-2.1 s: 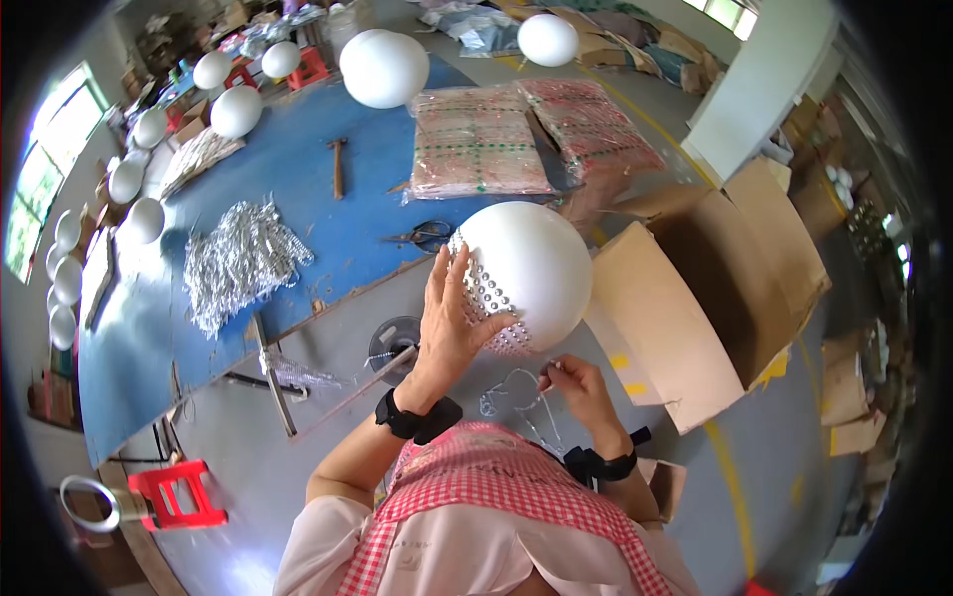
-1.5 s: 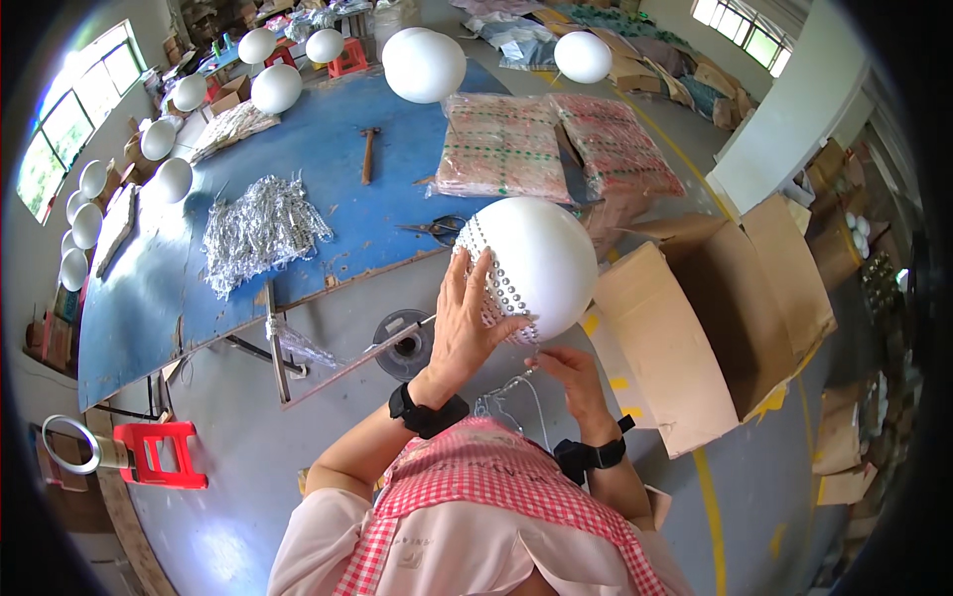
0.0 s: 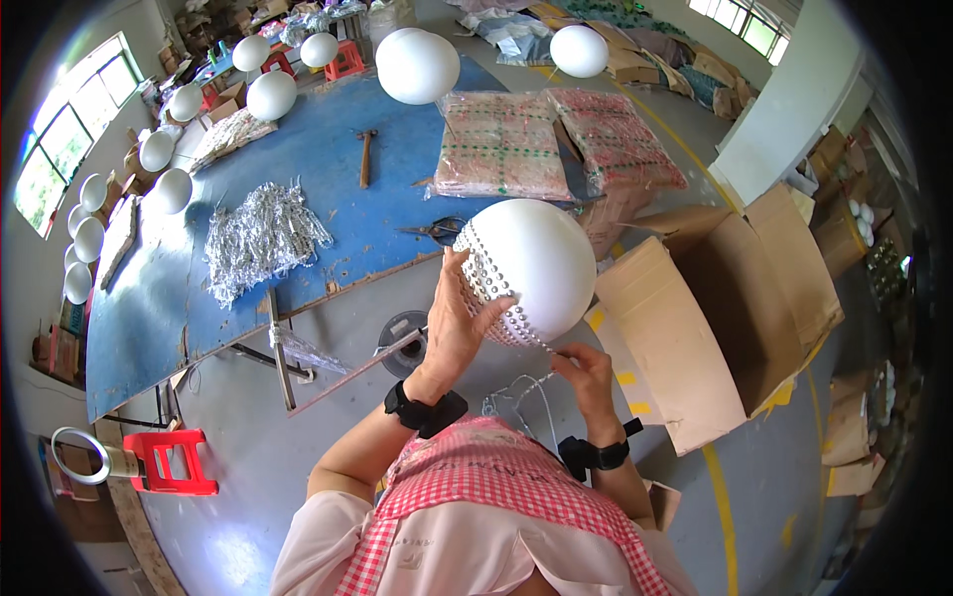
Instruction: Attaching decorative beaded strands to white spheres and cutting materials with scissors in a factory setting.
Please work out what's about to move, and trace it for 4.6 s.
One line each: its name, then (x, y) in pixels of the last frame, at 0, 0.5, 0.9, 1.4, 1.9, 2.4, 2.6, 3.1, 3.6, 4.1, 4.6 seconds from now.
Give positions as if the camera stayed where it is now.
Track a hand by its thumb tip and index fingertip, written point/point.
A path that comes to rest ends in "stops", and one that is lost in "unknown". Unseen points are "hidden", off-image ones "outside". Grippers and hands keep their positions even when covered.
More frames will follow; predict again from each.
left hand: (510, 303)/(460, 250) (498, 278)/(456, 245) (490, 277)/(457, 237) (501, 285)/(455, 235) (496, 275)/(449, 235) (491, 267)/(448, 235) (491, 266)/(448, 235) (488, 261)/(451, 235) (488, 263)/(451, 234) (489, 262)/(452, 238) (474, 251)/(453, 244)
right hand: (552, 363)/(550, 358) (549, 362)/(550, 359) (541, 361)/(543, 358) (560, 366)/(551, 367) (548, 366)/(549, 362) (541, 359)/(543, 356) (541, 359)/(540, 357) (541, 355)/(535, 357) (538, 355)/(537, 357) (528, 371)/(522, 376) (541, 355)/(532, 357)

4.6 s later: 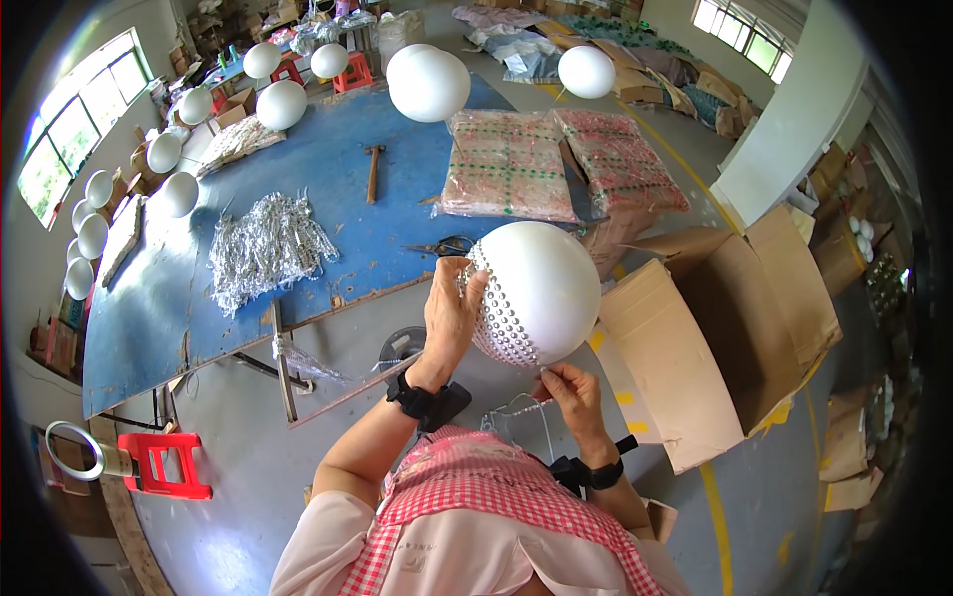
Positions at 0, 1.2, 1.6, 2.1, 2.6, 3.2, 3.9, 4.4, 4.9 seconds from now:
silver beaded strand: (538, 398) (551, 407) (549, 403) (550, 401) (552, 402) (560, 409) (543, 399) (542, 395) (546, 401)
left hand: (482, 274)/(462, 266) (511, 309)/(459, 252) (505, 298)/(456, 253) (512, 310)/(461, 259) (514, 313)/(460, 259) (506, 304)/(456, 259) (482, 282)/(457, 265) (499, 303)/(445, 251) (519, 322)/(461, 256)
right hand: (544, 376)/(536, 379) (555, 402)/(550, 408) (555, 387)/(547, 391) (565, 387)/(557, 383) (559, 387)/(559, 384) (566, 410)/(561, 407) (549, 383)/(545, 385) stops

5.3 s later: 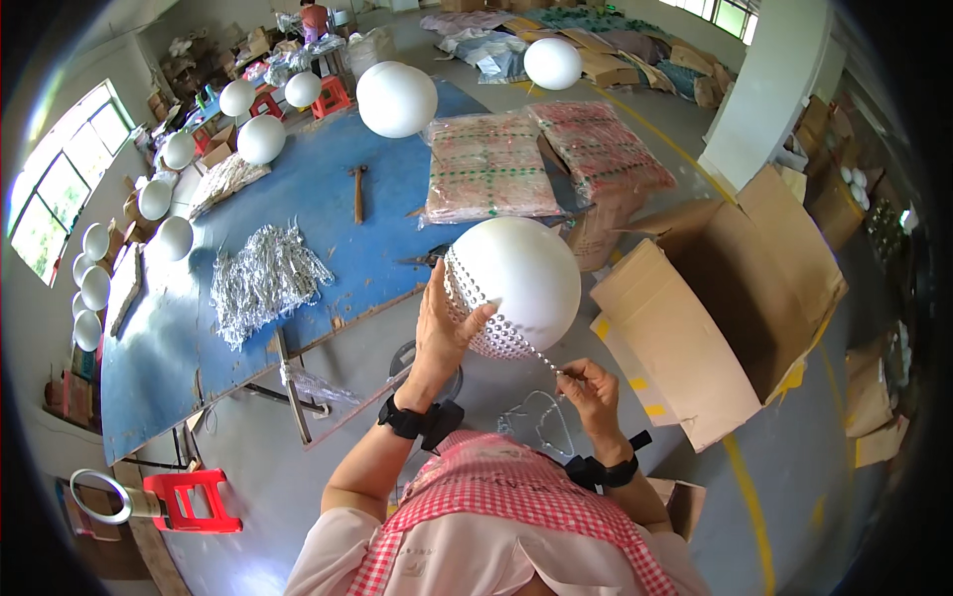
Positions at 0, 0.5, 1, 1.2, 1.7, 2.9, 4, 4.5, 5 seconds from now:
left hand: (497, 311)/(440, 265) (481, 299)/(435, 265) (494, 318)/(437, 264) (497, 317)/(435, 263) (488, 304)/(440, 262) (490, 308)/(439, 264) (492, 298)/(438, 262) (482, 294)/(440, 265) (501, 309)/(447, 262)

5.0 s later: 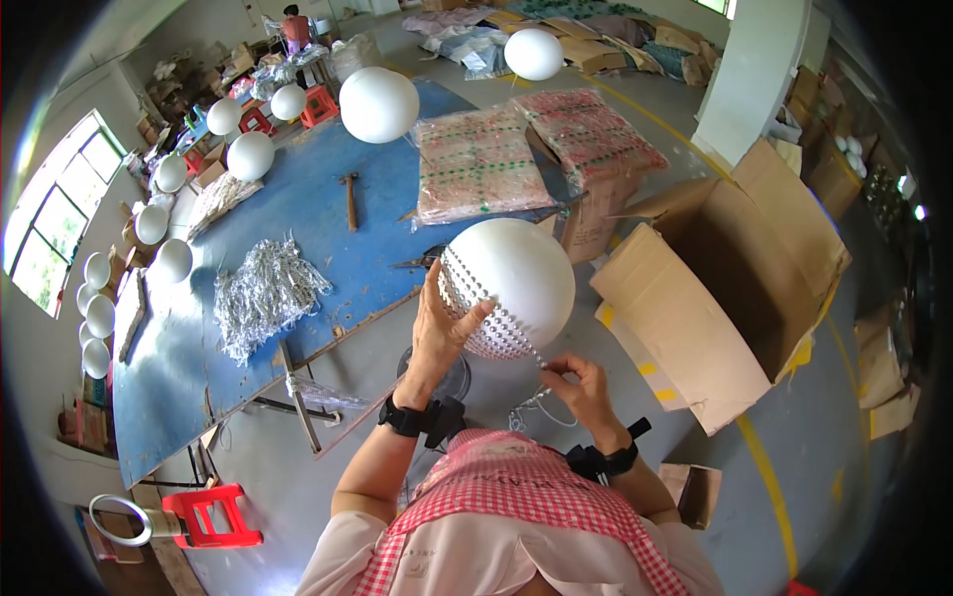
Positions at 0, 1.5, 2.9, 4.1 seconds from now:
left hand: (492, 307)/(436, 264) (506, 327)/(438, 266) (504, 327)/(458, 274) (496, 316)/(447, 269)
right hand: (544, 378)/(544, 374) (556, 355)/(542, 358) (547, 362)/(547, 361) (554, 361)/(547, 362)

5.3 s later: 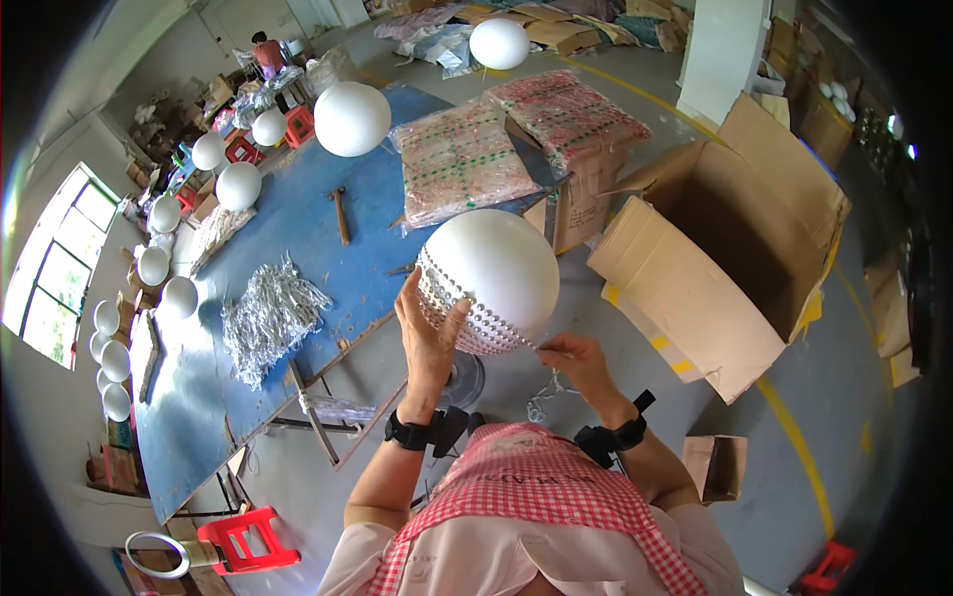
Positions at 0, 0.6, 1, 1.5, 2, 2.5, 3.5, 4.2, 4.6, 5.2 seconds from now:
left hand: (467, 303)/(415, 272) (473, 307)/(421, 267) (484, 323)/(420, 267) (476, 323)/(416, 268) (496, 336)/(419, 277) (497, 338)/(421, 284) (507, 350)/(424, 293) (497, 337)/(419, 282) (486, 323)/(402, 276) (476, 318)/(421, 271)
right hand: (543, 357)/(538, 354) (541, 355)/(540, 355) (539, 360)/(537, 358) (535, 360)/(532, 361) (544, 351)/(541, 348) (533, 374)/(528, 377) (532, 346)/(523, 347) (539, 374)/(535, 370) (541, 355)/(537, 350) (542, 366)/(535, 362)

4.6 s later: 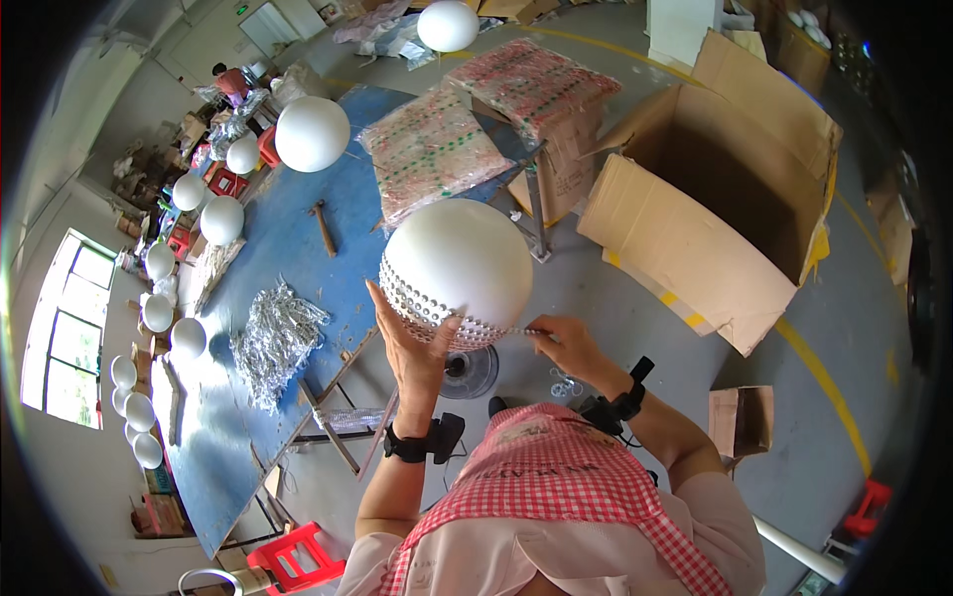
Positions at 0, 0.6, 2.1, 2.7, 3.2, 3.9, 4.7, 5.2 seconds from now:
silver beaded strand: (548, 358) (529, 365) (546, 359) (537, 362) (557, 353) (551, 357) (538, 353) (539, 352)
left hand: (463, 319)/(371, 286) (454, 314)/(389, 277) (442, 291)/(376, 268) (456, 295)/(387, 265) (444, 293)/(381, 266) (430, 281)/(377, 264) (447, 294)/(399, 249) (436, 289)/(399, 264)

